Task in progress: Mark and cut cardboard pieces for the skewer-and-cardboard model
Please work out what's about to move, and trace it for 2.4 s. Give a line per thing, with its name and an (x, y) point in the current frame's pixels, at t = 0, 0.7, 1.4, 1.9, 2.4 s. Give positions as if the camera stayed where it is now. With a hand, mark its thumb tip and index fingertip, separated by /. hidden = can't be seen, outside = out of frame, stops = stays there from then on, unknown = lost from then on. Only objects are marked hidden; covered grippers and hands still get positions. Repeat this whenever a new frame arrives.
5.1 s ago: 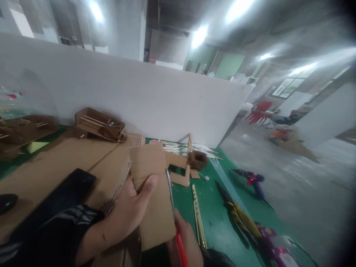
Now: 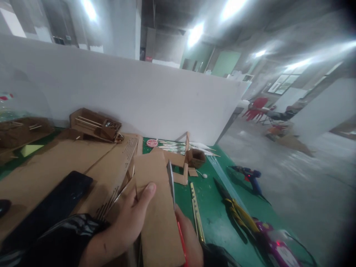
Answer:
right hand: (161, 214)/(159, 206) (165, 209)/(158, 211) (159, 216)/(161, 220) (159, 221)/(159, 218) (157, 220)/(159, 220)

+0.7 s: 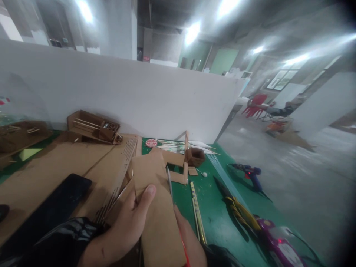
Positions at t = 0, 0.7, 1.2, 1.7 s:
right hand: (164, 210)/(158, 211) (158, 217)/(161, 220) (159, 222)/(159, 219) (157, 221)/(159, 221)

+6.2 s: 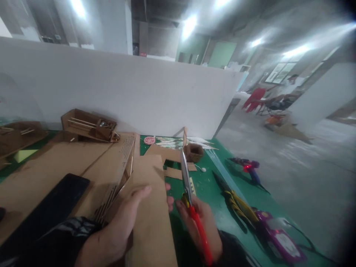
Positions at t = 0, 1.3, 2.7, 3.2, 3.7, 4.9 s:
rectangular cardboard piece: (151, 214) hidden (157, 236) (157, 236) (157, 236) (169, 230)
scissors with red and yellow handles: (191, 208) hidden (198, 204) stops
right hand: (177, 197)/(182, 211) (165, 183)/(168, 182) (161, 200)/(162, 204) (165, 196)/(163, 200) (174, 196)/(166, 193) (183, 181)/(185, 181)

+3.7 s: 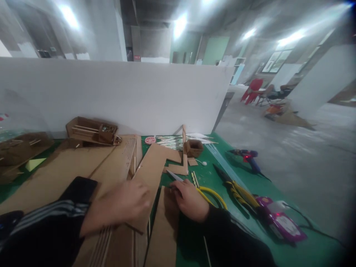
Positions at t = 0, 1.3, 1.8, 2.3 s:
rectangular cardboard piece: (164, 228) (173, 219) (158, 199) (157, 199)
scissors with red and yellow handles: (197, 190) (197, 190) (197, 190) (200, 198)
left hand: (151, 210)/(150, 200) (168, 241)/(170, 204) (156, 210)/(151, 182) (158, 200)/(159, 184)
right hand: (177, 191)/(170, 188) (183, 174)/(185, 175) (174, 209)/(176, 206) (188, 197)/(188, 201)

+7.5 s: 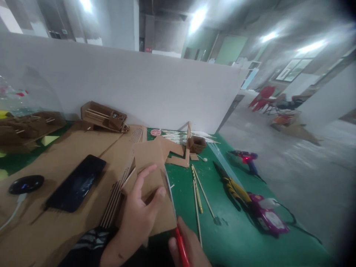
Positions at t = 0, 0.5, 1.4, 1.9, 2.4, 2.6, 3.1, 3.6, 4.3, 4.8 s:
rectangular cardboard piece: (154, 188) (154, 188) (152, 186) (150, 186) (149, 185) (149, 185) (151, 188) (154, 192) (156, 195) (153, 197)
scissors with red and yellow handles: (176, 226) (175, 225) (173, 222) (171, 220) (171, 220) (171, 220) (177, 223) (178, 221) (178, 215) (176, 221)
left hand: (161, 185)/(155, 167) (160, 186)/(154, 167) (159, 184)/(153, 166) (157, 184)/(151, 166) (157, 183)/(150, 165) (156, 183)/(150, 165) (157, 186)/(150, 168) (162, 191)/(156, 174) (164, 197)/(160, 178) (163, 199)/(158, 182)
right hand: (170, 235)/(165, 220) (168, 232)/(164, 224) (164, 224)/(161, 224) (159, 228)/(160, 228) (158, 228)/(159, 230) (158, 227)/(159, 231) (171, 233)/(162, 224) (173, 229)/(167, 209) (170, 219)/(164, 209) (168, 223)/(166, 218)

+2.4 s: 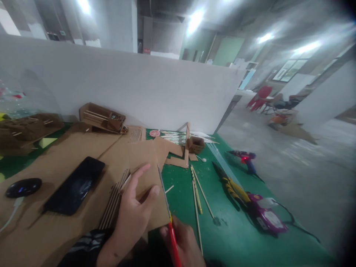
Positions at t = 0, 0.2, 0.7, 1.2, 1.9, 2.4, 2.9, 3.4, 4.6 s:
rectangular cardboard piece: (147, 186) (148, 186) (149, 190) (153, 194) (155, 196) (151, 198) (150, 195) (152, 196) (154, 198)
scissors with red and yellow handles: (170, 221) (170, 221) (175, 224) (177, 222) (177, 216) (175, 222) (174, 222) (177, 218) (178, 218)
left hand: (155, 184)/(148, 166) (155, 184)/(148, 166) (156, 187)/(149, 169) (160, 192)/(155, 175) (163, 198)/(159, 179) (162, 200)/(157, 183) (162, 201)/(149, 185) (165, 201)/(154, 184) (167, 203)/(158, 186)
right hand: (157, 229)/(158, 232) (157, 228)/(159, 233) (169, 235)/(161, 226) (172, 230)/(166, 210) (169, 220)/(163, 210) (167, 224)/(165, 219) (163, 224)/(167, 218) (169, 226)/(165, 218) (172, 223)/(164, 208)

